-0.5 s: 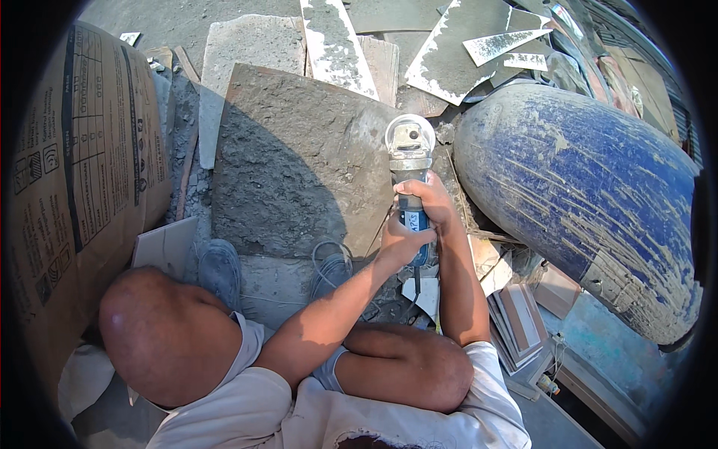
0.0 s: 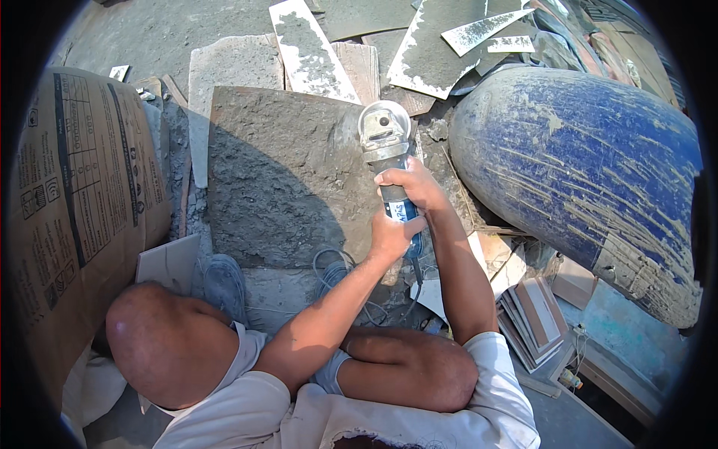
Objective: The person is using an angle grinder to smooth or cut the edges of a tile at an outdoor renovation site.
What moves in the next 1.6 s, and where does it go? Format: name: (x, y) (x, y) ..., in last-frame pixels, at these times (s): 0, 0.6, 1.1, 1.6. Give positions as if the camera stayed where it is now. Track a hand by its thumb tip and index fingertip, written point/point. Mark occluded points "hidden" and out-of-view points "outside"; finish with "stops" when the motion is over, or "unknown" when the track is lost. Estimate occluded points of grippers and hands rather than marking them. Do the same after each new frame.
angle grinder: (390, 168) (435, 206) (451, 243) (452, 258)
left hand: (418, 222)/(413, 212) (438, 264)/(431, 246) (371, 167)/(353, 146) (447, 308)/(433, 243)
right hand: (379, 178)/(378, 169) (428, 216)/(427, 203) (439, 259)/(439, 233) (445, 269)/(443, 247)

